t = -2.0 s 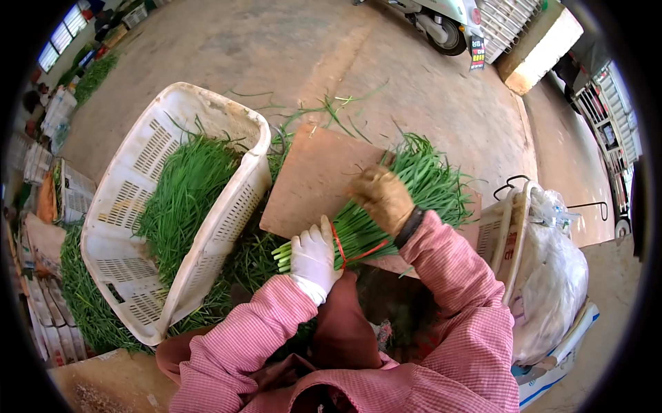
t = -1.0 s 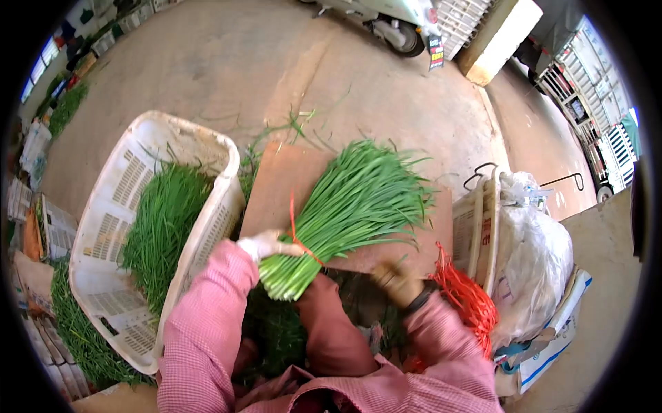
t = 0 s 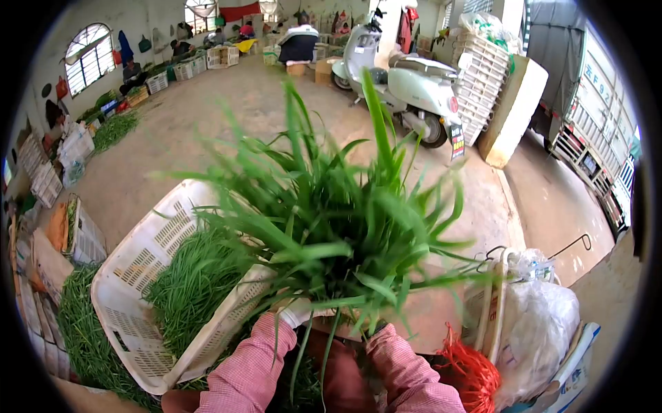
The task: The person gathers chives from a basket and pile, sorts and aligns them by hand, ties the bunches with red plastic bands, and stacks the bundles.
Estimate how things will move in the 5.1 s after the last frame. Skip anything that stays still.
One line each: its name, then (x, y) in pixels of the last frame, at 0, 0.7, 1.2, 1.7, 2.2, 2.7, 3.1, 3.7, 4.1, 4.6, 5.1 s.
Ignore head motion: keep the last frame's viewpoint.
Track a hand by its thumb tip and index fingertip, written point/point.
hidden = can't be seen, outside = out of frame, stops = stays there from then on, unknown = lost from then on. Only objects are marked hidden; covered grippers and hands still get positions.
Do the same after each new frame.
chive bundle tied with red band: (331, 232) (324, 270) (327, 268) (330, 266) (332, 261) (334, 262) (328, 264) (336, 255) (330, 264) stops
left hand: (331, 310)/(328, 285) (320, 304)/(291, 304) (322, 321)/(291, 303) (309, 312)/(290, 303) (303, 312)/(293, 309) (310, 314)/(294, 304) (325, 320)/(297, 302) (321, 318)/(294, 297) (326, 321)/(294, 296) stops
right hand: (336, 303)/(344, 283) (329, 319)/(325, 329) (322, 319)/(329, 309) (319, 297)/(311, 306) (301, 285)/(301, 299) (279, 265)/(283, 255) (337, 246)/(340, 246) (276, 263)/(274, 260) (352, 237)/(355, 234) (370, 308)/(361, 302) (370, 231)/(366, 227)

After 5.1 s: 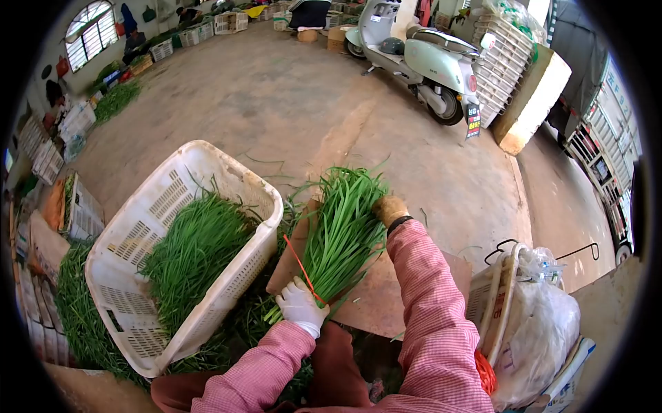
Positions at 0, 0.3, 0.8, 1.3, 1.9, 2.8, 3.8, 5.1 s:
chive bundle tied with red band: (337, 240) (331, 249) (231, 371) outside outside outside hidden outside
left hand: (325, 306)/(293, 278) (312, 297)/(292, 278) (182, 367)/(216, 353) outside outside unknown
right hand: (379, 209)/(375, 204) (431, 254)/(446, 233) (256, 404)/(203, 393) unknown

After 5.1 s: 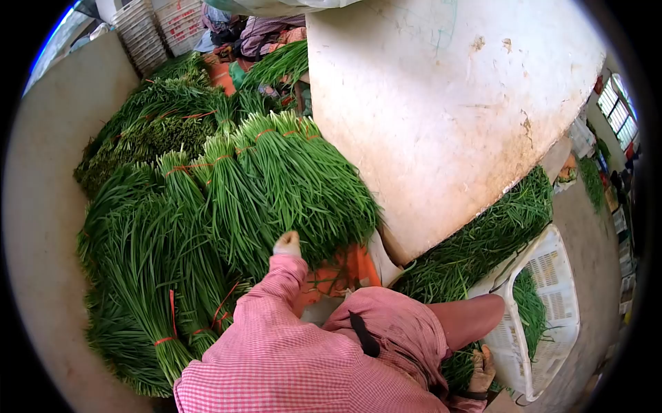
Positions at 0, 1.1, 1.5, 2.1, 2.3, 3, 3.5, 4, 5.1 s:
left hand: (295, 234)/(294, 235) (295, 171)/(290, 173) unknown

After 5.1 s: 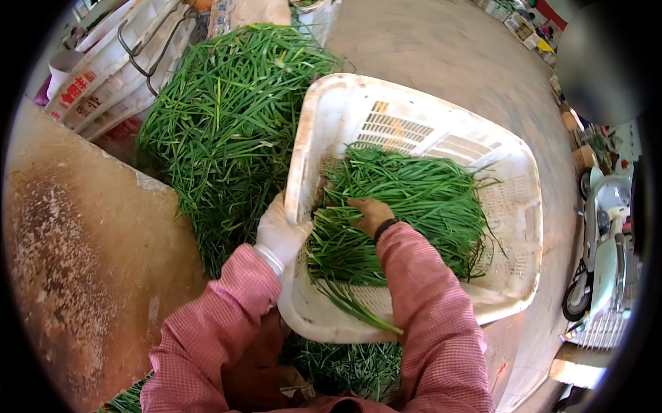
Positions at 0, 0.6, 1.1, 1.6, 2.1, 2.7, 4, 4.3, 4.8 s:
untied bunch of chives: hidden (388, 214) (376, 209) (390, 211) (427, 211) (424, 217) hidden outside outside
white plastic basket: (414, 206) (395, 198) (390, 197) (393, 200) (450, 267) stops
left hand: (308, 221)/(294, 193) (307, 224)/(294, 189) (308, 226)/(294, 190) (308, 225)/(295, 191) (381, 258)/(350, 207) (389, 239)/(371, 215) (412, 199)/(395, 160) outside/(476, 378) unknown
right hand: (353, 223)/(351, 200) (331, 245)/(330, 215) (323, 235)/(331, 196) (356, 227)/(360, 209) (400, 221)/(404, 204) (392, 259)/(400, 205) unknown

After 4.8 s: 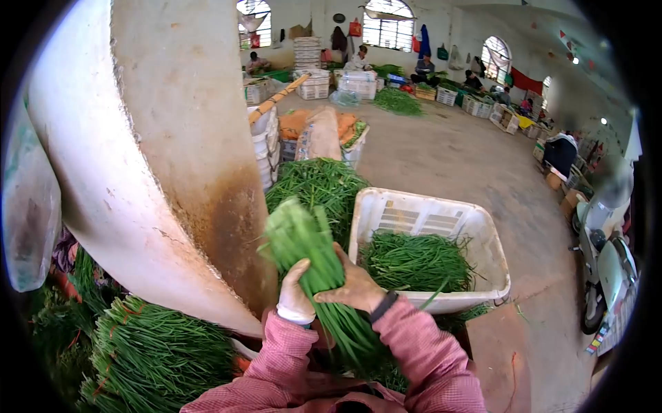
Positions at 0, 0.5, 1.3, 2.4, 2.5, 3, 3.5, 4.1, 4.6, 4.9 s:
untied bunch of chives: (326, 284) (369, 325) (323, 355) (323, 357) (311, 351) (295, 360) (299, 347) (308, 348) (314, 358) (317, 364)
left hand: (305, 264)/(315, 249) (320, 383)/(337, 368) (281, 376)/(286, 353) (273, 372)/(281, 352) (263, 378)/(271, 358) (266, 403)/(272, 386) (273, 394)/(284, 387) (271, 404)/(287, 394) (282, 409)/(297, 394) (286, 410)/(299, 392)
right hand: (319, 299)/(333, 243) (425, 295)/(414, 282) (374, 345)/(375, 332) (415, 344)/(427, 329) (412, 342)/(427, 327) (403, 337)/(394, 337) (415, 343)/(424, 338) (394, 326)/(391, 326) (427, 324)/(443, 313) (387, 339)/(388, 331)

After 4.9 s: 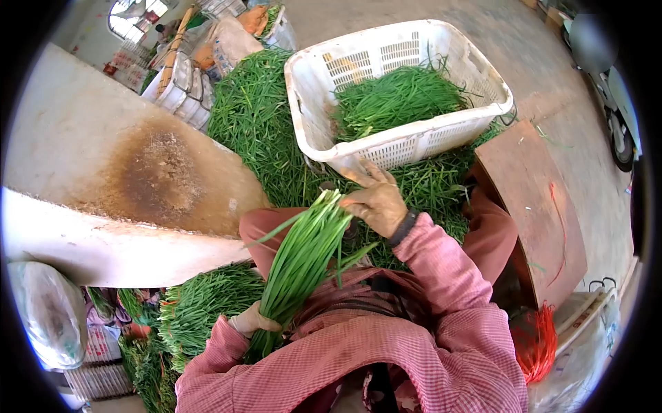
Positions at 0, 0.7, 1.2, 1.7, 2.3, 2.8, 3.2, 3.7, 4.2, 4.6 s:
untied bunch of chives: (297, 263) (291, 256) (324, 241) (347, 261) (338, 256) (360, 255) (358, 253) (345, 253) (332, 248) (340, 254)
left hand: (281, 329)/(292, 303) (270, 325)/(283, 303) (290, 297)/(284, 262) (299, 304)/(304, 282) (313, 273)/(295, 207) (335, 286)/(352, 273) (332, 280)/(347, 272) (322, 265)/(338, 260) (319, 274)/(334, 257) (320, 272)/(332, 266)
right hand: (352, 204)/(350, 194) (404, 187)/(415, 172) (358, 184)/(324, 182) (365, 189)/(328, 198) (330, 192)/(301, 205) (394, 146)/(383, 164) (390, 187)/(377, 184) (429, 195)/(423, 203) (375, 219)/(368, 208) (374, 229)/(373, 220)

